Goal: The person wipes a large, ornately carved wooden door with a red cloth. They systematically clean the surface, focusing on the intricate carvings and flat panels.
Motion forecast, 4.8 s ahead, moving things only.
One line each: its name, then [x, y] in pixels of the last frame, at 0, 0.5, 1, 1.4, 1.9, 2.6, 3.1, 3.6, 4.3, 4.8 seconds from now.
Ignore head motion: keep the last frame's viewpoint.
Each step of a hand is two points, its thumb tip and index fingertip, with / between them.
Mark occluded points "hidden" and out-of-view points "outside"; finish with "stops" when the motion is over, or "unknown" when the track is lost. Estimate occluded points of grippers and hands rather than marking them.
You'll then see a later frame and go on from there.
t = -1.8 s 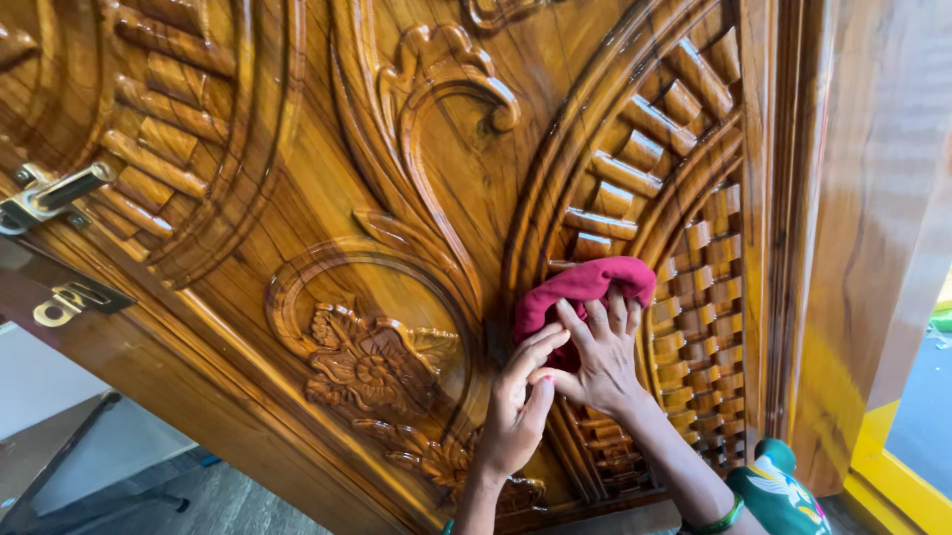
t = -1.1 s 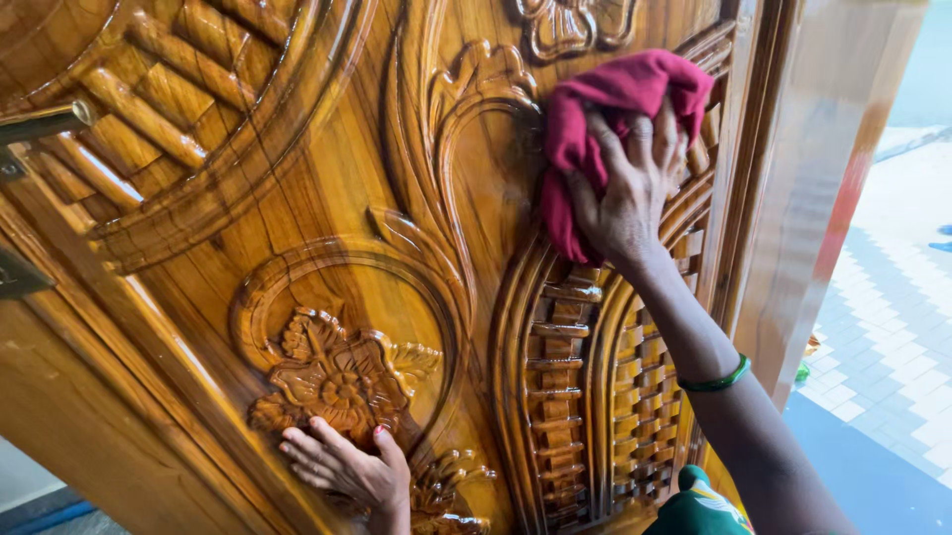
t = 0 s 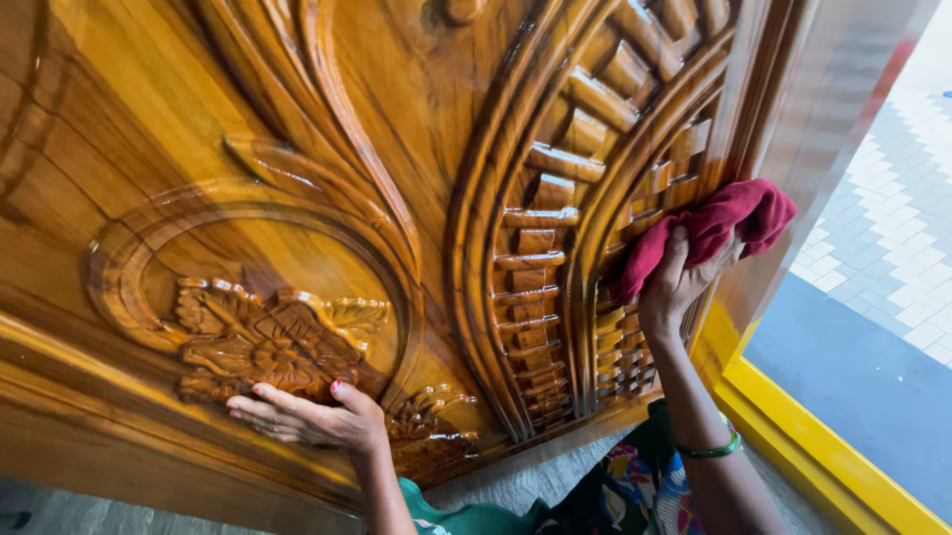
red cloth: [708, 232] [563, 278] [489, 321] [617, 235] [611, 245] stops
left hand: [333, 382]/[251, 386] [338, 374]/[264, 376] [339, 371]/[264, 372] [350, 371]/[266, 371] [375, 355]/[265, 367] [374, 356]/[266, 359] [353, 360]/[269, 356] [324, 380]/[281, 372] [364, 370]/[323, 367] [353, 363]/[296, 366]
right hand: [673, 232]/[722, 215] [513, 316]/[539, 277] [472, 365]/[462, 338] [569, 263]/[602, 226] [569, 266]/[607, 229] [573, 277]/[613, 234] [573, 279]/[612, 238] stops

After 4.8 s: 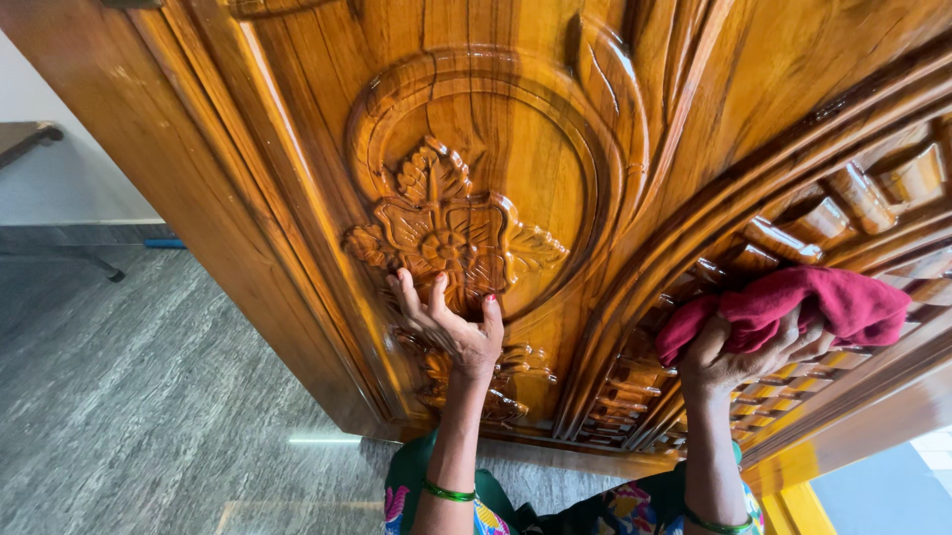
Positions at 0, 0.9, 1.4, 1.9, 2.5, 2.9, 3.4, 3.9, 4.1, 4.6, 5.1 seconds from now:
red cloth: [785, 308] [786, 100] [493, 19] [383, 245] [569, 329] [827, 308] [893, 351] [850, 322] [877, 316] [711, 300] [699, 297]
left hand: [487, 293]/[437, 272] [365, 295]/[300, 296] [322, 313]/[296, 320] [319, 315]/[300, 315] [318, 317]/[287, 327] [328, 308]/[286, 313] [425, 305]/[354, 282] stops
right hand: [724, 313]/[795, 299] [686, 156]/[756, 85] [433, 99]/outside [374, 296]/[341, 256] [556, 375]/[539, 337] [774, 311]/[835, 292] [939, 336]/outside [900, 306]/[923, 300] [867, 301]/[928, 305] [640, 313]/[689, 282] [630, 313]/[675, 285]

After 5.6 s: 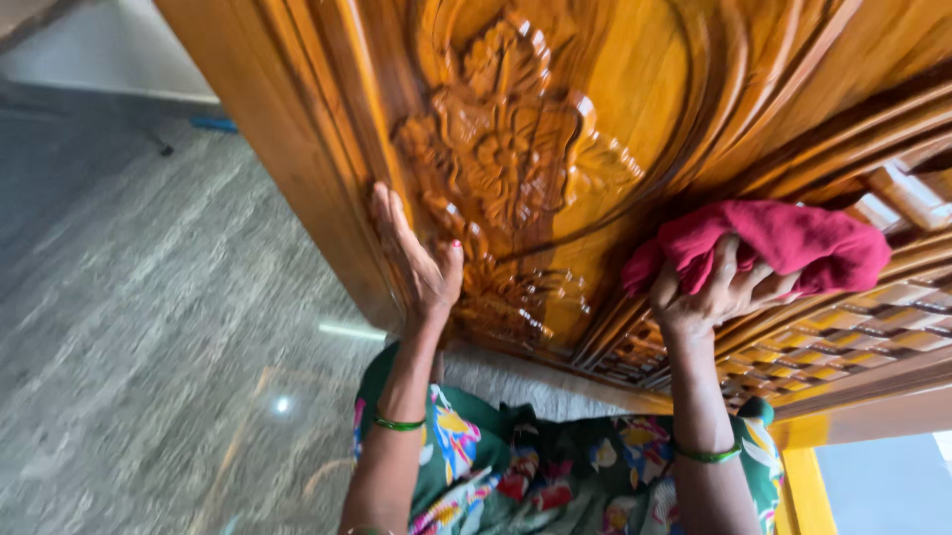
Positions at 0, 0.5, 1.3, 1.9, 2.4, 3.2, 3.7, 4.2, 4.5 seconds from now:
red cloth: [759, 245] [693, 220] [711, 235] [709, 236] [720, 241] [693, 248] [697, 247] [903, 329] [940, 358]
left hand: [449, 241]/[386, 199] [373, 338]/[389, 336] [452, 499]/[442, 501] [418, 468]/[407, 452] [327, 256]/[310, 250] [408, 478]/[403, 483] [506, 527]/[503, 512] [566, 325]/[583, 286] [504, 211]/[457, 161]
right hand: [672, 262]/[727, 234] [658, 251]/[705, 208] [658, 262]/[707, 223] [661, 259]/[712, 224] [666, 261]/[704, 226] [655, 277]/[686, 234] [660, 279]/[690, 235] [928, 318]/outside outside

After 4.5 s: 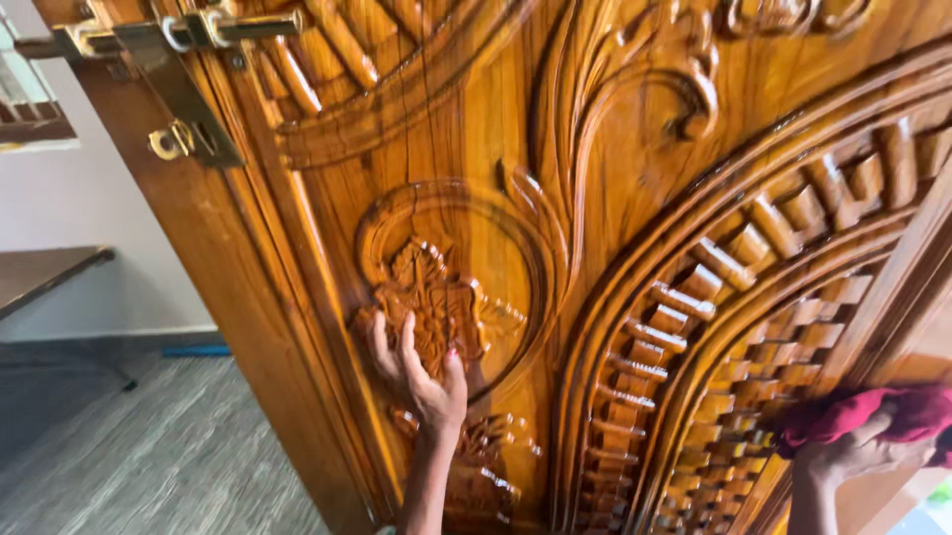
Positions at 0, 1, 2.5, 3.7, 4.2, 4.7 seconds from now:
red cloth: [870, 419] [892, 387] [884, 390] [826, 370] [813, 368] [826, 366]
left hand: [454, 349]/[413, 318] [507, 362]/[450, 307] [478, 351]/[421, 318] [499, 358]/[451, 327] [496, 362]/[476, 351] [500, 362]/[464, 338]
right hand: [891, 408]/[935, 408] [872, 375]/[943, 402] [876, 374]/[902, 378] [848, 362]/[915, 381] [843, 355]/[890, 358] [839, 359]/[901, 371]

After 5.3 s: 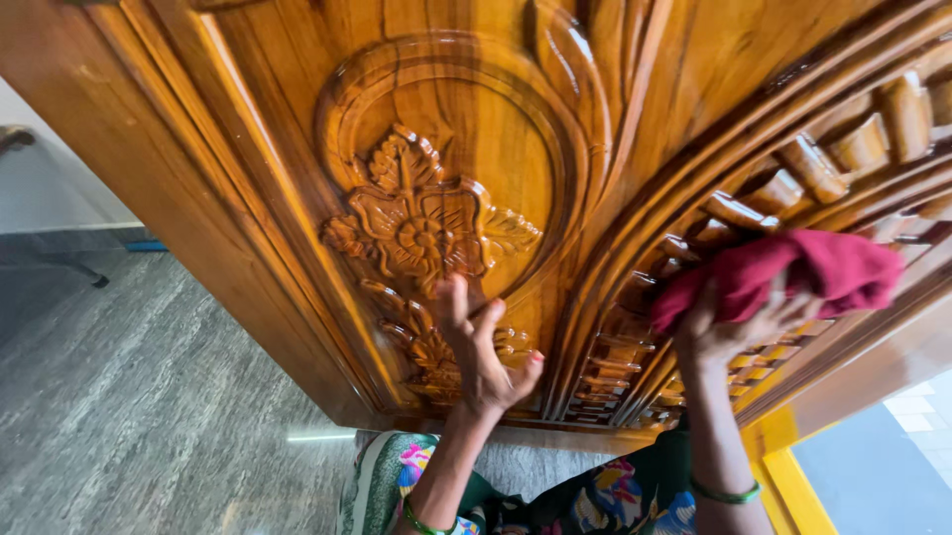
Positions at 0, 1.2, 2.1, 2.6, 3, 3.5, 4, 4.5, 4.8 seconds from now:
red cloth: [781, 276] [690, 189] [721, 51] outside [262, 259] [303, 317] [392, 288] [238, 245] [216, 298]
left hand: [538, 351]/[494, 296] [722, 213]/[776, 165] [742, 161]/[820, 33] outside [287, 269]/[233, 263] [328, 316]/[312, 311] [447, 290]/[383, 271] [266, 250]/[243, 249] [229, 297]/[215, 296]
right hand: [710, 283]/[778, 273] [784, 314]/[781, 277] [756, 286]/[788, 269] [739, 287]/[785, 260] [750, 294]/[801, 261] [742, 282]/[794, 256] [747, 288]/[769, 273] [770, 291]/[802, 266] [760, 299]/[772, 294]

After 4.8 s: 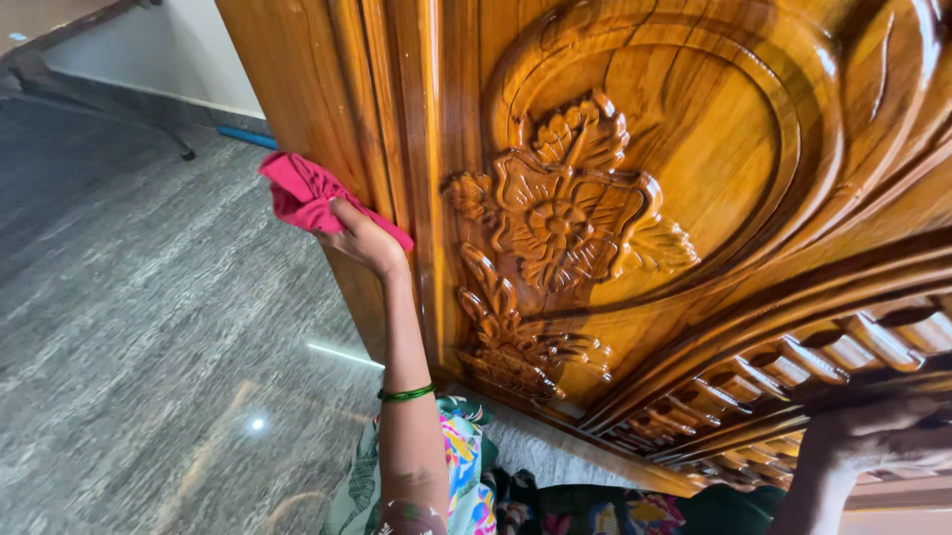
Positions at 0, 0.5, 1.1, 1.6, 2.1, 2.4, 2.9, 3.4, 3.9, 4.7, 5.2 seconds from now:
red cloth: [320, 198] [352, 264] [356, 250] [455, 223] [487, 180] outside outside outside outside outside outside
left hand: [333, 201]/[319, 195] [361, 258]/[346, 252] [370, 248]/[350, 249] [494, 243]/[441, 212] [533, 192]/[491, 141] [536, 28]/outside outside outside outside outside outside
right hand: [915, 408]/[925, 407] [901, 401]/[892, 389] [911, 396]/[881, 385] [909, 410]/[915, 404] [896, 381]/outside [897, 372]/outside [883, 365]/outside [875, 362]/[945, 351] [877, 366]/[949, 353] [885, 368]/outside [896, 376]/outside

